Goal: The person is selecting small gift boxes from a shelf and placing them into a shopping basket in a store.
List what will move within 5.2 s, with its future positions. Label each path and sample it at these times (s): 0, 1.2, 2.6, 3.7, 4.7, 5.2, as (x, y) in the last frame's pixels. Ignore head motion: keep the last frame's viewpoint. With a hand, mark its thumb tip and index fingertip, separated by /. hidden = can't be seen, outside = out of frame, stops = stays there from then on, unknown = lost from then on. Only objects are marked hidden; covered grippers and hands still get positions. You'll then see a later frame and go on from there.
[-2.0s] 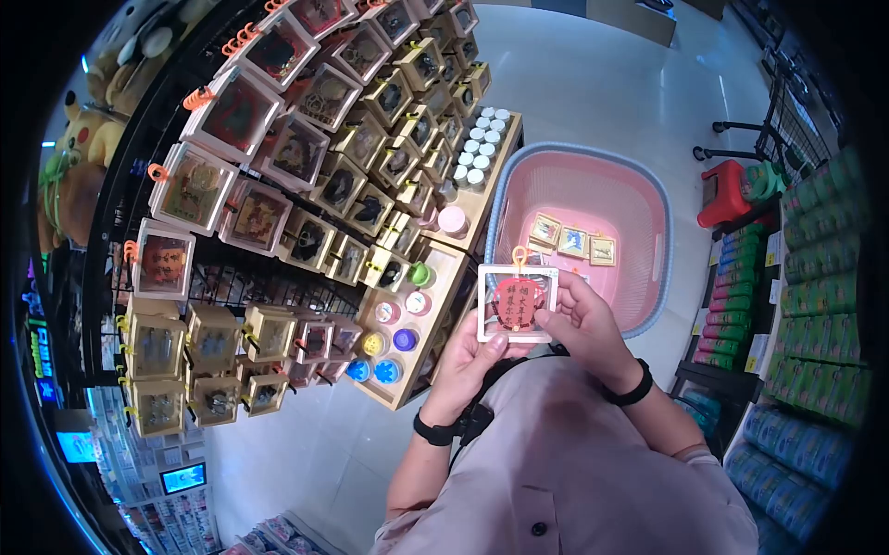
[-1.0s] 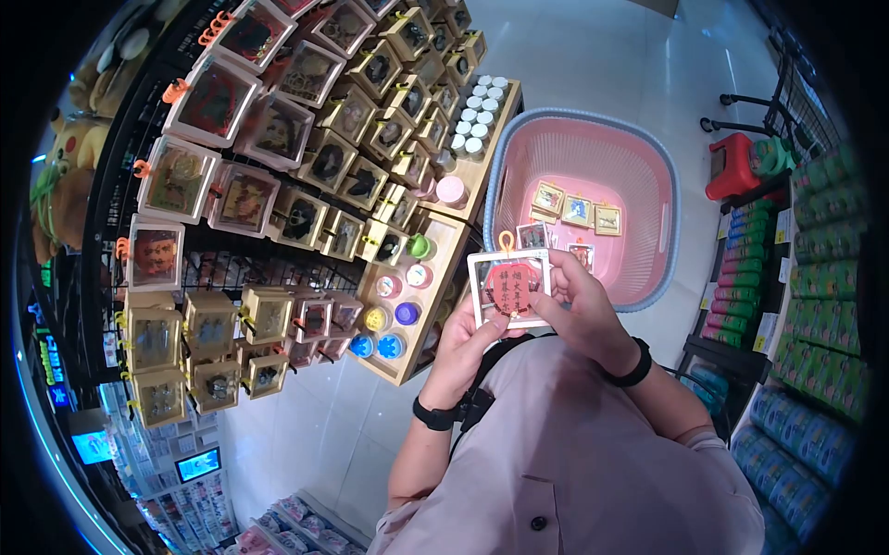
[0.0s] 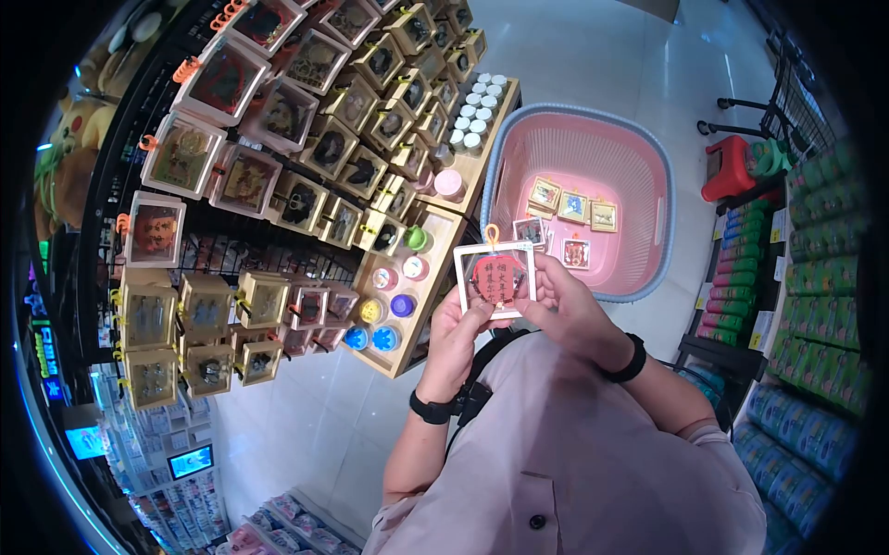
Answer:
pink frame box with red calligraphy card: (496, 280) (505, 289) (467, 279) (296, 261) (154, 243) (155, 240)
left hand: (487, 304)/(495, 281) (489, 285)/(473, 262) (452, 261)/(469, 239) (297, 314)/(300, 289) (168, 282)/(176, 266) (172, 282)/(178, 269)
right hand: (522, 302)/(518, 263) (534, 295)/(524, 268) (496, 325)/(492, 290) (512, 288)/(499, 266) (505, 298)/(497, 282) (506, 296)/(499, 281)

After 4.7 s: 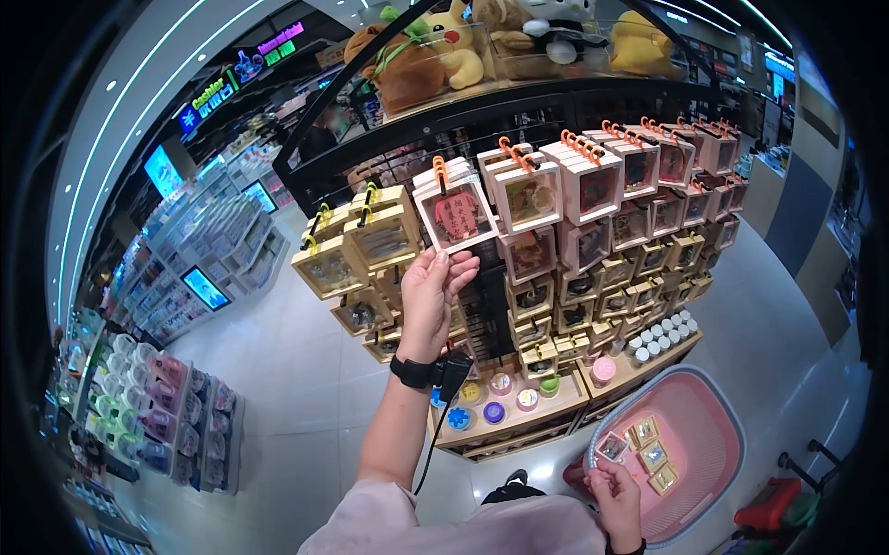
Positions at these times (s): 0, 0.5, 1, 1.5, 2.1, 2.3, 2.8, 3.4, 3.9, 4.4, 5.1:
pink frame box with orange card and red cord: (634, 483) (634, 483) (634, 483) (629, 478) (639, 460) (649, 433) (627, 439) (625, 442) (596, 448) (599, 442) (587, 450)
left hand: (440, 251)/(454, 249) (439, 253)/(449, 250) (508, 392)/(502, 376) (484, 447)/(477, 440) (520, 439)/(517, 432) (565, 445)/(568, 428) (606, 459)/(618, 428) (614, 449)/(616, 418) (592, 447)/(617, 442) (607, 470)/(602, 410) (576, 460)/(583, 417)
right hand: (595, 479)/(597, 466) (597, 479)/(599, 467) (688, 452)/(689, 450) (624, 474)/(642, 478) (639, 459)/(656, 466) (655, 432)/(656, 430) (640, 443)/(649, 418) (647, 465)/(648, 450) (617, 469)/(623, 464) (611, 471)/(614, 463) (618, 464)/(613, 455)

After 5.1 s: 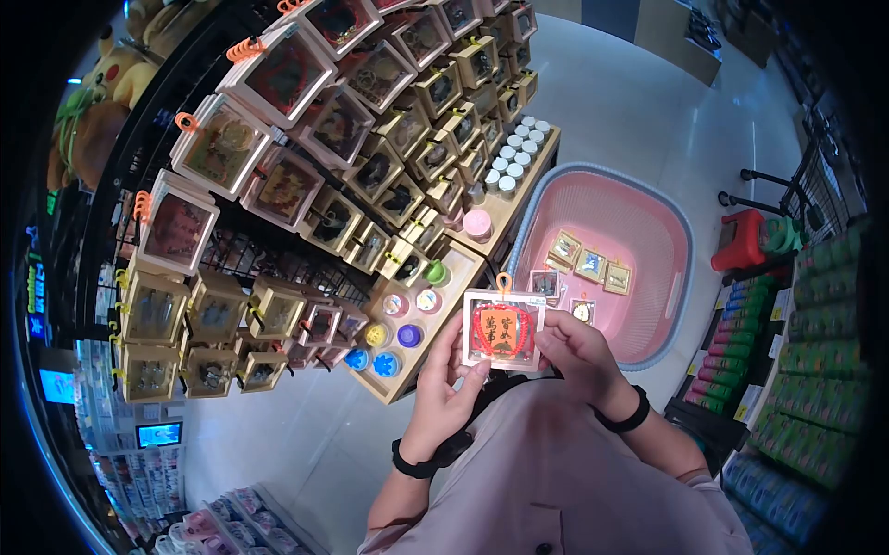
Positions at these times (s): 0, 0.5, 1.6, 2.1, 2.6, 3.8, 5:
pink frame box with orange card and red cord: (503, 330) (449, 332) (179, 262) (184, 255) (182, 240) stops
pink frame box with gold card and red beads: (582, 311) (582, 311) (582, 311) (582, 311) (582, 311) (582, 311) (567, 299)
left hand: (489, 364)/(460, 313) (423, 372)/(417, 335) (187, 308)/(172, 289) (192, 298)/(180, 285) (189, 280)/(178, 272) (439, 468)/(431, 462) (425, 464)/(423, 465)
right hand: (541, 338)/(529, 328) (530, 345)/(518, 335) (527, 361)/(519, 351) (524, 358)/(516, 350) (526, 361)/(519, 351) (608, 303)/(617, 303) (559, 304)/(582, 296)

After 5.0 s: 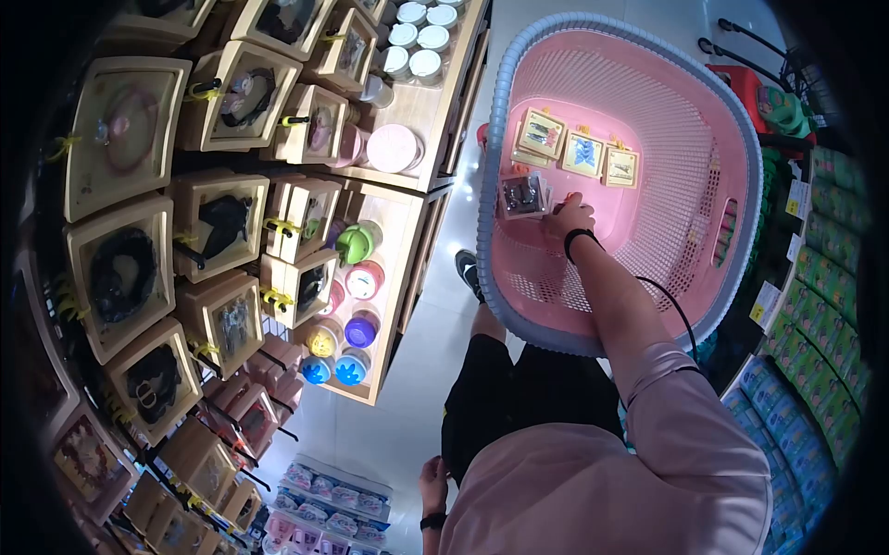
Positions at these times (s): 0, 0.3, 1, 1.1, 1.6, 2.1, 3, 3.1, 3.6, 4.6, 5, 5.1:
pink frame box with gold card and red beads: (558, 212) (558, 213) (565, 215) (564, 214) (572, 199) (712, 550) outside outside outside hidden hidden hidden
left hand: (442, 462)/(439, 458) (444, 463)/(441, 459) (437, 458)/(438, 449) (436, 459)/(437, 449) (432, 442)/(431, 430) (431, 465)/(412, 444) outside/(568, 537) outside/(559, 540) outside/(525, 553) unknown
right hand: (548, 219)/(576, 201) (548, 219)/(576, 200) (552, 230)/(581, 201) (552, 229)/(581, 200) (563, 211)/(586, 182) (775, 485)/(701, 382) (685, 551)/(705, 518) outside/(694, 525) outside/(665, 531) (597, 546)/(583, 527) (593, 541)/(579, 522) (591, 540)/(577, 521)

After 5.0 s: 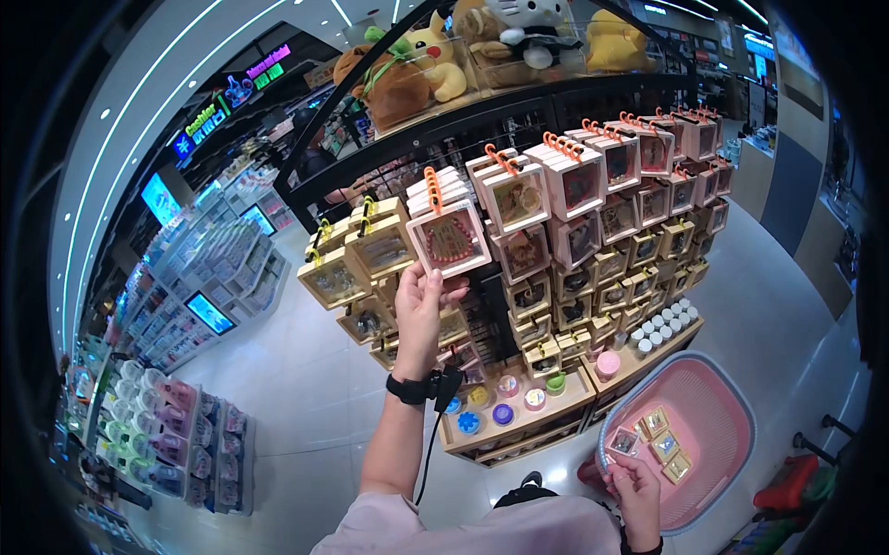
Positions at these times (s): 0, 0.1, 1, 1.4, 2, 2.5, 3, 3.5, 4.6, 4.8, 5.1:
left hand: (436, 271)/(439, 260) (437, 267)/(440, 258) (543, 472)/(543, 462) (542, 508)/(541, 496) (525, 524)/(524, 512) (474, 516)/(476, 503) (477, 507)/(481, 495) (480, 504)/(483, 492) (501, 527)/(497, 519) (506, 526)/(499, 524) (508, 537)/(496, 535)
right hand: (619, 471)/(616, 461) (618, 471)/(615, 461) (628, 542)/(627, 544) (589, 546)/(588, 549) outside (559, 547)/(573, 550) (567, 546)/(577, 551) (570, 542)/(581, 549) outside outside outside

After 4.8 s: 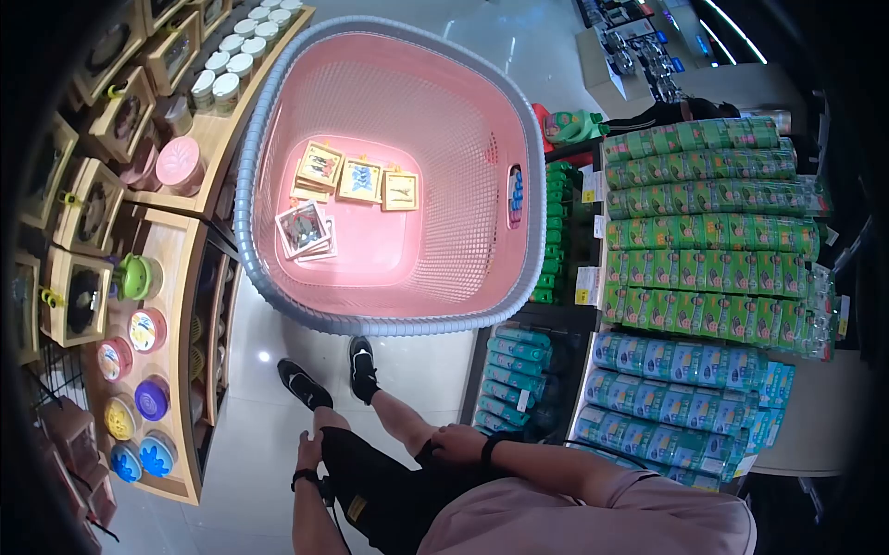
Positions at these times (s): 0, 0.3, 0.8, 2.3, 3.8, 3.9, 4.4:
pink frame box with gray-green ornament: (303, 229) (303, 229) (303, 229) (303, 229) (315, 211) (317, 187) (115, 509)
left hand: (323, 431)/(315, 432) (346, 445)/(335, 453) (354, 443)/(346, 447) (282, 453)/(273, 448) (359, 533)/(352, 531) (327, 531)/(317, 528) outside
right hand: (437, 451)/(441, 445) (451, 424)/(452, 421) (475, 408)/(477, 404) (399, 452)/(399, 437) (338, 219)/(342, 225) (347, 198)/(352, 205) (225, 496)/(202, 444)

